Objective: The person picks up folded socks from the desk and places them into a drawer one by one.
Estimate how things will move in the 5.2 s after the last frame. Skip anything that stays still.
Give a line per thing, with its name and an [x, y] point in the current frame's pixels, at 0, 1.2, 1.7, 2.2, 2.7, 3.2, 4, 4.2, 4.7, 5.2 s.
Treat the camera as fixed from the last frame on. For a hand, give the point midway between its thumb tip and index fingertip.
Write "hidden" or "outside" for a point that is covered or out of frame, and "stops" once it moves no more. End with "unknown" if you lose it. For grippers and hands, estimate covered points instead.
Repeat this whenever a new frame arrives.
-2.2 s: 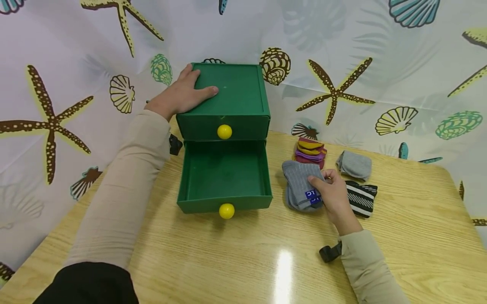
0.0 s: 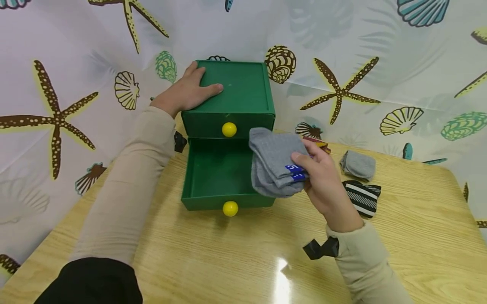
gray ribbed socks with blue logo: [277, 164] [211, 174] stops
black and white striped socks: [362, 198] [362, 198] [362, 198] [362, 198] [362, 198] [357, 198] [349, 212] [346, 210] [328, 188] [289, 167]
right hand: [273, 147] [214, 175] [212, 179] [231, 163] [315, 162] [335, 181] [328, 199] [325, 194] [313, 162] [278, 154]

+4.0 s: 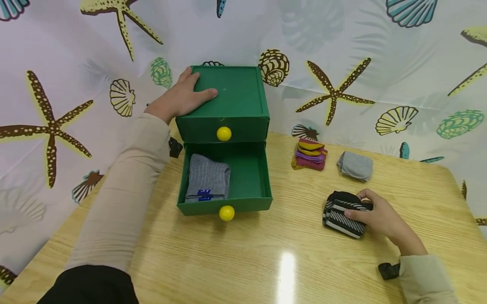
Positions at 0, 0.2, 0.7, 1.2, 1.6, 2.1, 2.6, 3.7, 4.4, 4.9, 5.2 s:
black and white striped socks: [345, 214] [343, 212] [323, 190] [282, 169] [241, 178] [239, 183] [240, 184] [236, 186] [238, 185] [245, 184] [245, 184]
right hand: [326, 201] [322, 196] [309, 164] [273, 156] [232, 166] [230, 176] [230, 180] [226, 180] [226, 174] [233, 193] [224, 205]

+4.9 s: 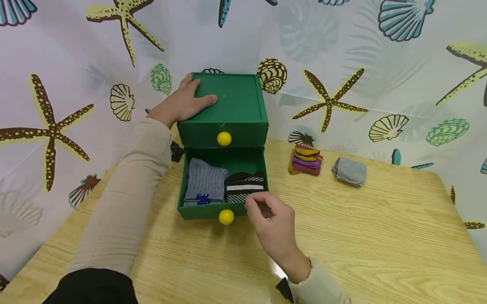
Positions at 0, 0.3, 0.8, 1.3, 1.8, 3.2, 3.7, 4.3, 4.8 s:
green drawer with yellow knob: [224, 209] [224, 209] [224, 208] [225, 209] [225, 207] [226, 178] [226, 167] [226, 158] [226, 156]
right hand: [233, 196] [224, 208] [216, 212] [212, 208] [213, 206] [214, 178] [213, 167] [213, 157] [213, 156]

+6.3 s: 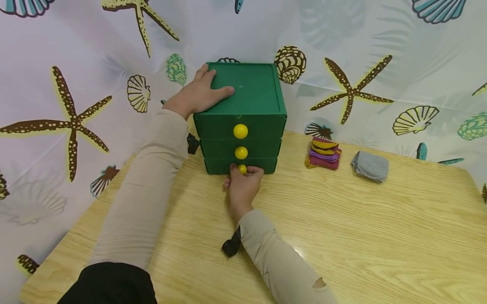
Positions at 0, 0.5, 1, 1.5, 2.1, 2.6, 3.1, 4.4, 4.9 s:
maroon, yellow and purple socks: [324, 154] [324, 154] [324, 154] [324, 154] [324, 154] [324, 154] [324, 154] [320, 161] [294, 168]
green drawer with yellow knob: [241, 166] [241, 168] [242, 178] [242, 191] [240, 214] [238, 218] stops
right hand: [228, 163] [227, 167] [229, 177] [229, 189] [229, 209] [251, 220] [320, 152] [306, 148] [278, 153]

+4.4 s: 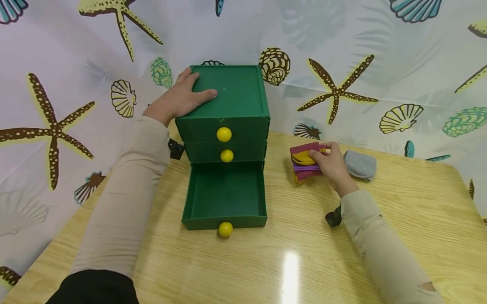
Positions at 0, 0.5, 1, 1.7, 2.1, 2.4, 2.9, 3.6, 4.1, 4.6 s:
maroon, yellow and purple socks: [307, 162] [280, 169] [224, 187] [202, 201] stops
plain light gray socks: [361, 165] [361, 165] [361, 165] [361, 165] [361, 165] [361, 165] [361, 165] [354, 165] [323, 165] [249, 190]
right hand: [294, 149] [265, 155] [219, 173] [204, 186] [204, 186] [204, 185] [261, 153] [336, 158] [305, 157] [243, 175]

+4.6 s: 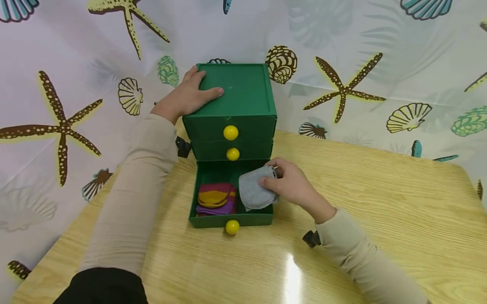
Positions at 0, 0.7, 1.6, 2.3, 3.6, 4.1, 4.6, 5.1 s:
plain light gray socks: [257, 188] [243, 201] [240, 202] [247, 194] [247, 194] [247, 194] [247, 194] hidden
green drawer with yellow knob: [231, 220] [231, 220] [231, 220] [231, 220] [237, 198] [236, 191] [235, 182] [234, 171]
right hand: [249, 173] [242, 190] [227, 197] [230, 218] [224, 196] [223, 190] [222, 182] [222, 171]

